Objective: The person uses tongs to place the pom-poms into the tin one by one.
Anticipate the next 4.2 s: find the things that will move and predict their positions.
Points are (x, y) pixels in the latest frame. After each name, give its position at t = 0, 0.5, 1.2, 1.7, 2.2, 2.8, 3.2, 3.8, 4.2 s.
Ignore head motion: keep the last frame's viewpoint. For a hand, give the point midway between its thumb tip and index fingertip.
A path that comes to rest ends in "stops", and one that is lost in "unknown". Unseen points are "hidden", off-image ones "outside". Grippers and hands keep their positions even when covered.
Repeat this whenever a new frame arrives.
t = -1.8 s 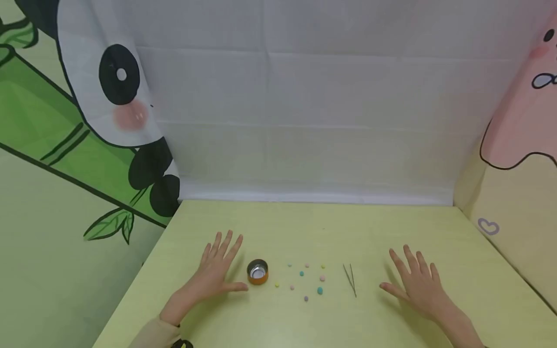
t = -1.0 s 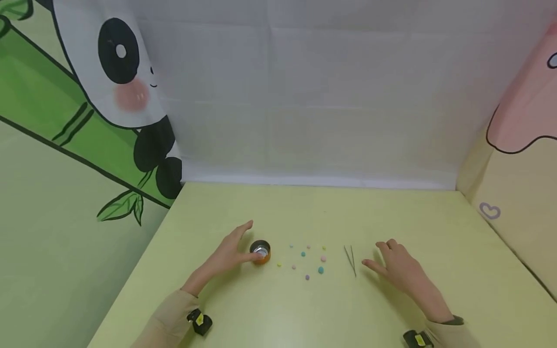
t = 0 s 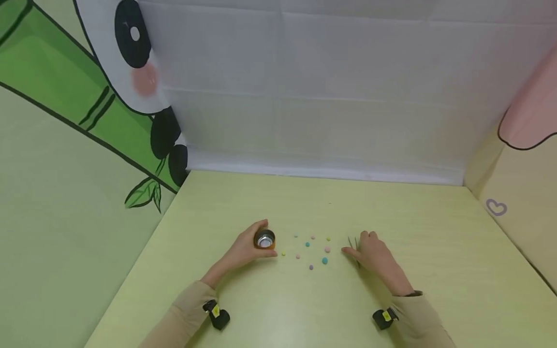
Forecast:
metal tweezers: (354, 247) (353, 249) (356, 242) (352, 245) (349, 241) (340, 250) (341, 248) (346, 242) (345, 240)
large pink pom-pom: (327, 249) (327, 249) (327, 249) (327, 249) (327, 249) (327, 249) (327, 249) (336, 240) (335, 240)
left hand: (264, 236) (266, 237) (270, 235) (266, 238) (269, 235) (269, 236) (270, 235) (277, 230) unknown
right hand: (345, 247) (345, 250) (350, 245) (348, 251) (342, 243) (333, 252) (333, 250) (339, 244) (338, 242)

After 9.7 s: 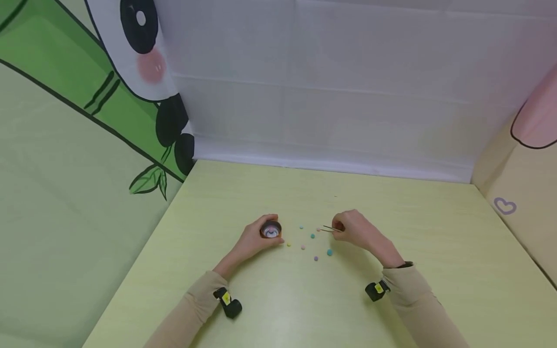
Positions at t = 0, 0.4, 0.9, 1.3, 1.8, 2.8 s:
metal tweezers: (332, 229) (341, 229) stops
right hand: (326, 232) (333, 233) (337, 232) stops

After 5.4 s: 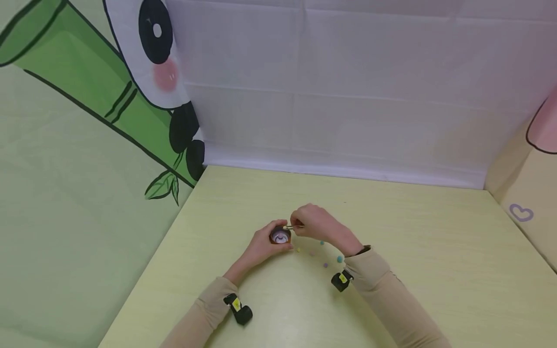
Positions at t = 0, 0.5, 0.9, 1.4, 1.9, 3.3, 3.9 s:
metal tweezers: (295, 227) (295, 226) (298, 224) (307, 223) (321, 223) (347, 248) (350, 259)
left hand: (283, 233) (285, 232) (287, 230) (289, 228) (292, 226) (287, 230) (284, 233)
right hand: (290, 229) (291, 228) (294, 225) (302, 224) (317, 225) (342, 251) (344, 260)

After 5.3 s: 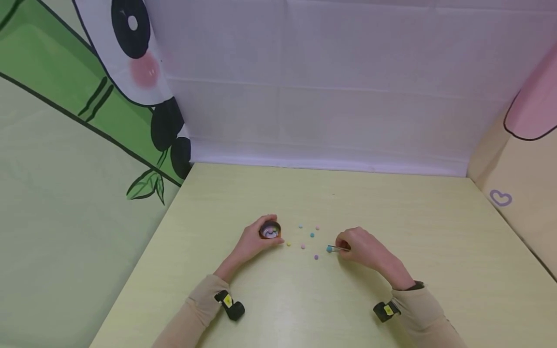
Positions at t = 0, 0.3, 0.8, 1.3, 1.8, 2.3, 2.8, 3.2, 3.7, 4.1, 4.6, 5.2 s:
metal tweezers: (339, 248) (340, 249) (344, 244) (344, 237) (333, 230) (317, 224) (296, 225) (288, 226) (285, 226) (284, 227) (287, 225) (297, 221)
large teal pom-pom: (329, 249) (329, 249) (333, 245) (332, 239) (321, 231) (306, 225) (288, 226) (279, 226) (275, 227) (275, 229) stops
right hand: (332, 250) (331, 251) (336, 247) (338, 240) (327, 233) (315, 226) (294, 228) (284, 228) (279, 228) (278, 230) (282, 227) (293, 224)

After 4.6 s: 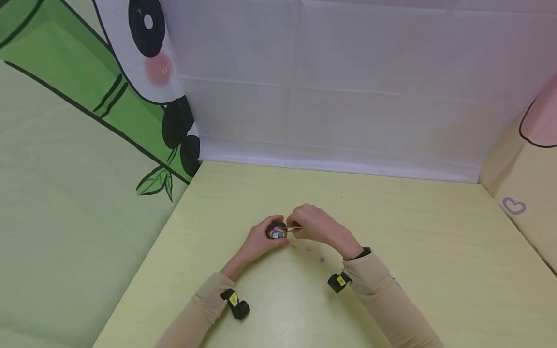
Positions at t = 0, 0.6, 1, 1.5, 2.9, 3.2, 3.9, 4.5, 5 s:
metal tweezers: (292, 229) (303, 225) (313, 225) (326, 234) (333, 262) (334, 263) (333, 261) (324, 256) (314, 246)
purple pom-pom: (322, 259) (322, 259) (322, 259) (322, 259) (322, 259) (323, 262) (324, 261) (316, 255) (306, 245)
right hand: (288, 230) (299, 228) (311, 228) (325, 234) (327, 264) (328, 264) (328, 263) (321, 258) (312, 248)

